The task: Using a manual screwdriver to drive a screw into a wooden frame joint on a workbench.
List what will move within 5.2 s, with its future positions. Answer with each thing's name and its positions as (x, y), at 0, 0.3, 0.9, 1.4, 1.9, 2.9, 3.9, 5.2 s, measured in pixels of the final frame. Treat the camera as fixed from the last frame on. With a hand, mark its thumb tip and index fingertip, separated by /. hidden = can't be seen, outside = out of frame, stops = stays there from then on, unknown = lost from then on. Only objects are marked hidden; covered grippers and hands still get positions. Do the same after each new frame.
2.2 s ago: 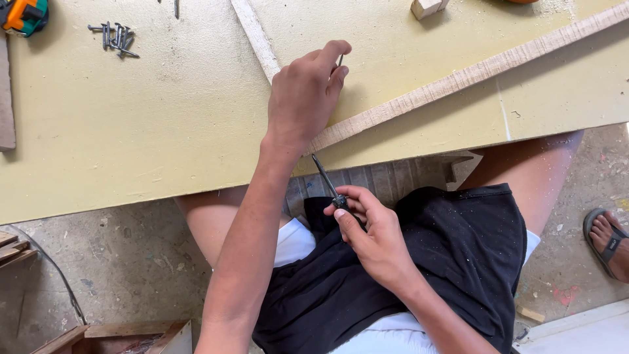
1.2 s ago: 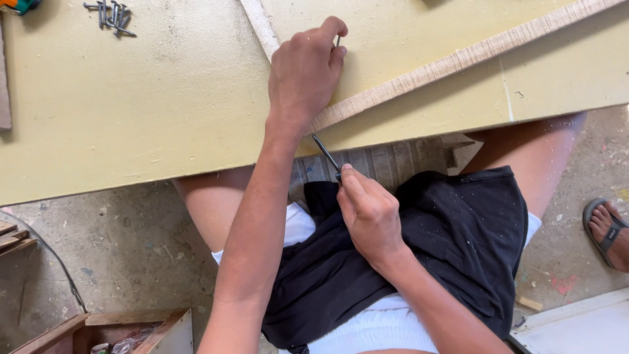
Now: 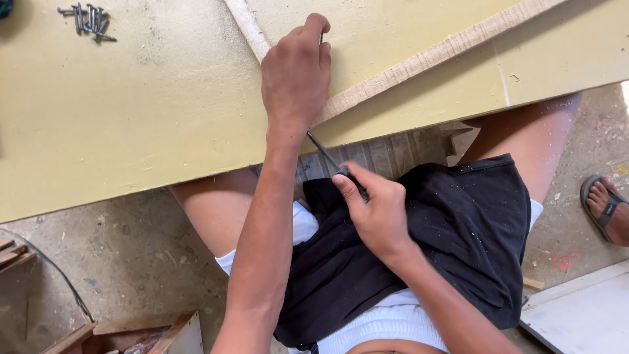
black-handled screwdriver: (342, 172) (328, 174) (324, 178) (339, 177) (370, 208) (364, 207) (359, 194) (349, 191)
metal screw: (321, 38) (321, 26) (323, 32) (324, 20) (314, 148) (311, 148) (317, 134) (314, 134)
left hand: (321, 48)/(323, 33) (320, 37)/(324, 26) (328, 35)/(332, 22) (326, 25)/(325, 12) (310, 144)/(305, 131) (314, 150)/(304, 137) (323, 142)/(319, 142) (332, 145)/(328, 159)
right hand: (338, 179)/(343, 164) (336, 169)/(319, 183) (335, 163)/(317, 178) (337, 182)/(331, 190) (370, 225)/(373, 195) (365, 225)/(368, 197) (359, 206)/(358, 184) (357, 228)/(365, 212)

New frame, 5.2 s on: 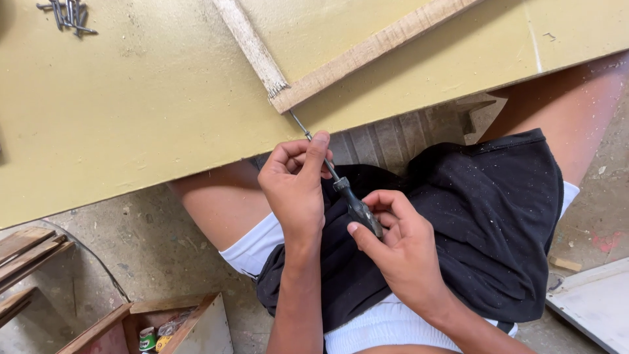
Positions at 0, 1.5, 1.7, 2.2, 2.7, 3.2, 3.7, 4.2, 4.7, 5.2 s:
black-handled screwdriver: (342, 185) (327, 179) (323, 176) (316, 173) (317, 171) (343, 175) (373, 191) (375, 197) (391, 189) (397, 197)
metal screw: (299, 123) (284, 115) (280, 114) (273, 112) (271, 109) (283, 108) (317, 119) (326, 126) (326, 119) (341, 122)
wooden slat frame: (354, 59) (354, 59) (354, 59) (354, 59) (354, 59) (372, 15) (409, 15) (418, 20) (417, 21) (434, 18)
left hand: (320, 134)/(318, 150) (318, 156)/(330, 155) (318, 153)/(318, 162) (306, 153)/(320, 150) (241, 72)/(246, 111) (263, 20)/(259, 32) outside/(282, 24) (286, 5)/(286, 23) (286, 2)/(286, 25) (302, 5)/(299, 26)
right hand: (352, 225)/(361, 207) (359, 199)/(338, 219) (356, 208)/(343, 208) (354, 193)/(314, 208) (336, 202)/(335, 193) (360, 204)/(361, 183) (374, 226)/(392, 203) (405, 201)/(387, 214) (390, 211)/(408, 200) (388, 210)/(406, 198)

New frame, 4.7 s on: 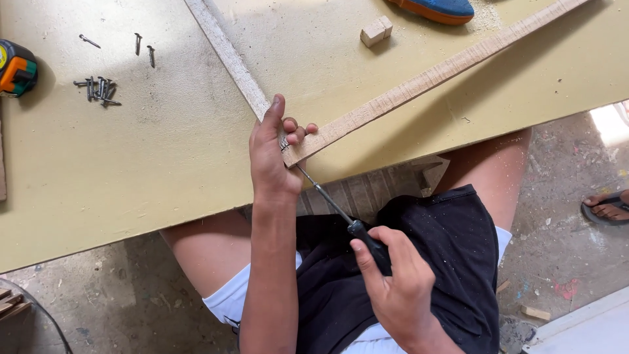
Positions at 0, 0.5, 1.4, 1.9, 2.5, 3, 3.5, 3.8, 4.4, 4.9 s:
black-handled screwdriver: (357, 228) (362, 234) (361, 240) (361, 235) (364, 237) (368, 245) (373, 243) (377, 241) stops
metal screw: (307, 175) (317, 177) (320, 181) (322, 177) (326, 177) (331, 185) (334, 183) stops
wooden slat frame: (364, 115) (374, 114) (377, 116) (380, 114) (383, 114) (386, 118) (388, 117) stops
left hand: (279, 97)/(278, 109) (290, 99)/(288, 110) (299, 104)/(293, 115) (300, 103)/(293, 116) (304, 104)/(295, 113) (309, 109)/(301, 119) (312, 110)/(303, 120) (313, 111)/(304, 121) stops
right hand: (356, 245)/(370, 237) (356, 245)/(368, 235) (364, 246)/(371, 247) (368, 242)/(360, 237) (361, 246)/(366, 243) (368, 254)/(366, 251) (377, 238)/(364, 250) (384, 233)/(370, 251) (386, 229)/(368, 248) (385, 236)/(368, 247)

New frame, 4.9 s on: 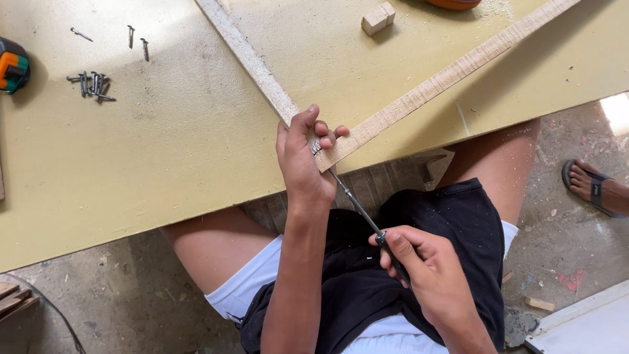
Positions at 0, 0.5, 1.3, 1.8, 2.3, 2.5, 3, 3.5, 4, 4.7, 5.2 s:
right hand: (387, 233)/(370, 245) (379, 238)/(361, 241) (378, 239)/(390, 241) (381, 234)/(375, 240) (393, 224)/(370, 239) (384, 245)/(398, 238) (388, 237)/(370, 239) (385, 237)/(362, 250) (368, 251)/(383, 242) (388, 233)/(371, 250) (384, 251)/(396, 245)

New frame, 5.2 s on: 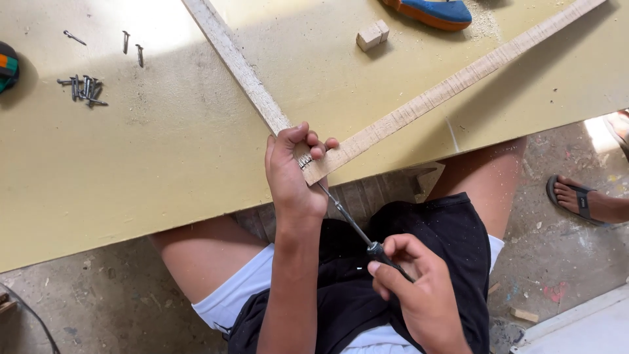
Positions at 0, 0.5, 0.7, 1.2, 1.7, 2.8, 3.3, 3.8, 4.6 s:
black-handled screwdriver: (374, 250) (372, 257) (377, 257) (379, 256) (380, 255) (380, 265) (378, 267) (385, 270) (390, 266)
metal screw: (328, 194) (330, 193) (333, 192) (335, 193) (336, 194) (339, 199) (335, 199) (341, 198) (344, 199)
left hand: (305, 126)/(295, 135) (309, 124)/(295, 137) (311, 124)/(297, 137) (311, 125)/(296, 138) (314, 127)/(300, 139) (315, 122)/(312, 132) (313, 123)/(308, 134) (315, 120)/(313, 133) (320, 124)/(317, 134)
right hand: (373, 266)/(385, 260) (385, 259)/(379, 256) (389, 256)/(381, 255) (390, 254)/(366, 264) (388, 257)/(373, 270) (374, 276)/(381, 261) (385, 268)/(377, 260) (403, 287)/(378, 270) (389, 277)/(396, 260)

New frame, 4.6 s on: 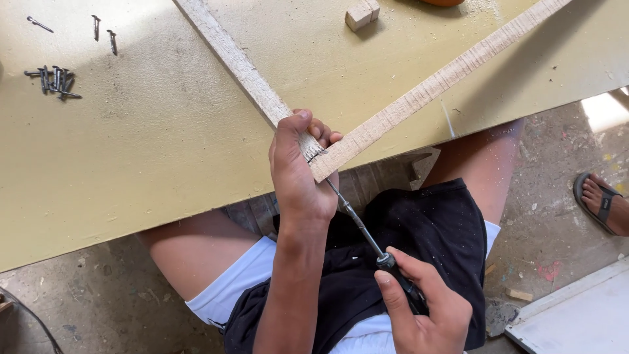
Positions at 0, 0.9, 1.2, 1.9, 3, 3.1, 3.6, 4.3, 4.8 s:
black-handled screwdriver: (385, 261) (383, 258) (393, 259) (382, 264) (374, 269) (371, 269) (375, 270) (383, 273) (387, 277)
left hand: (308, 112)/(306, 123) (304, 116)/(302, 123) (308, 117)/(308, 125) (303, 120)/(302, 136) (304, 123)/(300, 133) (305, 123)/(300, 132) (303, 120)/(300, 126) (310, 122)/(305, 129) (309, 123)/(305, 129)
right hand: (384, 271)/(392, 254) (378, 275)/(384, 263) (385, 265)/(402, 259) (396, 258)/(383, 263) (385, 276)/(389, 271) (387, 271)/(379, 267) (370, 286)/(375, 260) (394, 263)/(372, 276) (386, 302)/(394, 269)

